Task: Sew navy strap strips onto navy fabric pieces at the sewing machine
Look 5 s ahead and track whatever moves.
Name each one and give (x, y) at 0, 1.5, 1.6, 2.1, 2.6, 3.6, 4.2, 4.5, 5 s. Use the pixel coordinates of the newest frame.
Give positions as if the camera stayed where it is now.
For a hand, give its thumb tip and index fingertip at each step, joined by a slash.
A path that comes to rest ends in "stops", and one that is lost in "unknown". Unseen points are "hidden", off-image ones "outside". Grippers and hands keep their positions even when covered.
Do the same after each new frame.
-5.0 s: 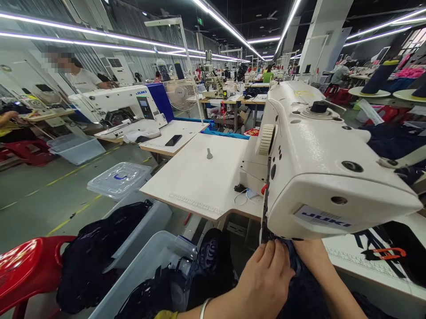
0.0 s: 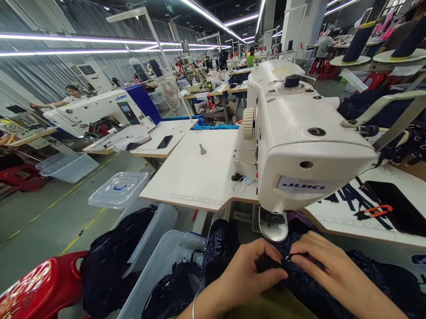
navy patterned fabric piece: (303, 284) (295, 279) (294, 281) (294, 281) (293, 284) (293, 267) (299, 259) stops
navy strap with metal slider: (286, 261) (288, 236) (291, 238) (305, 253) (297, 242) (283, 220) hidden hidden hidden
left hand: (287, 275)/(278, 265) (281, 254)/(273, 254) (279, 253)/(275, 255) (275, 256)/(281, 268) (287, 259)/(275, 261) (279, 250)/(286, 236) (281, 239)/(279, 221) (280, 237)/(279, 219) (281, 235)/(278, 219)
right hand: (290, 259)/(287, 263) (290, 244)/(284, 242) (287, 250)/(283, 245) (292, 258)/(293, 265) (289, 253)/(287, 252) (282, 221)/(283, 219) (279, 203)/(273, 201) (277, 201)/(275, 204) (277, 204)/(274, 207)

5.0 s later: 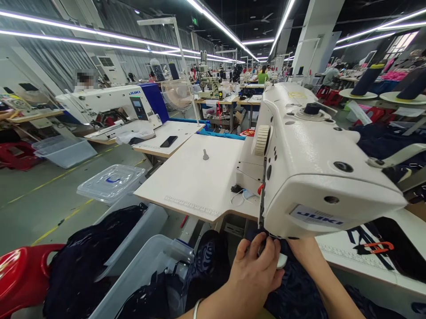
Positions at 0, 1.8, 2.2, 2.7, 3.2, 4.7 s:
navy patterned fabric piece: (298, 291) (264, 289) (281, 305) (281, 308) (288, 304) (287, 284)
left hand: (280, 262)/(278, 243) (225, 276)/(234, 257) (261, 291)/(265, 286) (263, 291)/(266, 285) outside/(278, 284) (268, 254)/(276, 241)

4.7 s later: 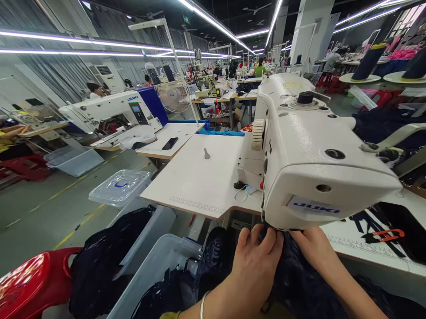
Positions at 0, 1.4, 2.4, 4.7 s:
navy patterned fabric piece: (293, 275) (293, 274) (296, 279) (324, 295)
left hand: (273, 247)/(280, 234) (274, 245)/(279, 232) (285, 262)/(284, 239) unknown
right hand: (287, 220)/(283, 221) (287, 223)/(280, 225) (289, 225)/(290, 231) (307, 268)/(298, 269)

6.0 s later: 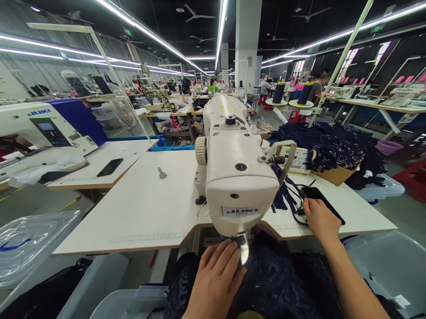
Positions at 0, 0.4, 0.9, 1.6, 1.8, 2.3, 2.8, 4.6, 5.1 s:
navy patterned fabric piece: (270, 279) (259, 281) (249, 288) (249, 287) (250, 287) (254, 278) (260, 271) (258, 273) (262, 275)
navy strap strip: (296, 208) (280, 219) (278, 222) (282, 219) (286, 217) (287, 219) (287, 225) hidden (287, 230)
left hand: (243, 264)/(244, 250) (240, 267)/(246, 256) (236, 269)/(241, 258) (241, 270)/(245, 257) (241, 269)/(246, 256) (245, 267)/(245, 253) (249, 260)/(242, 242) (250, 272)/(244, 247) (253, 267)/(244, 242)
right hand: (304, 200)/(300, 204) (276, 219)/(272, 227) (249, 230)/(251, 234) (245, 233)/(251, 239) (246, 233)/(251, 239) (246, 230)/(245, 233) (241, 223)/(238, 228) unknown

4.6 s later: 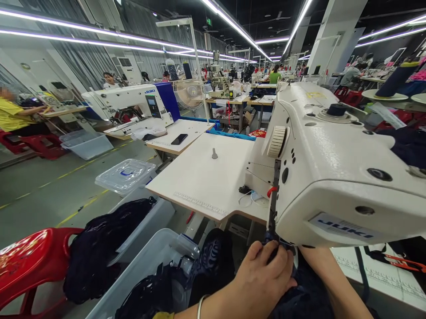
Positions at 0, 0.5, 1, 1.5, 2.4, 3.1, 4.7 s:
navy patterned fabric piece: (308, 291) (309, 295) (308, 293) (303, 289) (300, 312) (296, 297) (323, 288)
navy strap strip: hidden (361, 267) (360, 266) (374, 265) (376, 268) (366, 265) (369, 257)
left hand: (297, 283)/(293, 255) (300, 281)/(294, 250) (299, 281)/(292, 249) (297, 272)/(291, 248) (289, 292)/(269, 298) (283, 271)/(292, 255) (317, 310)/(295, 252)

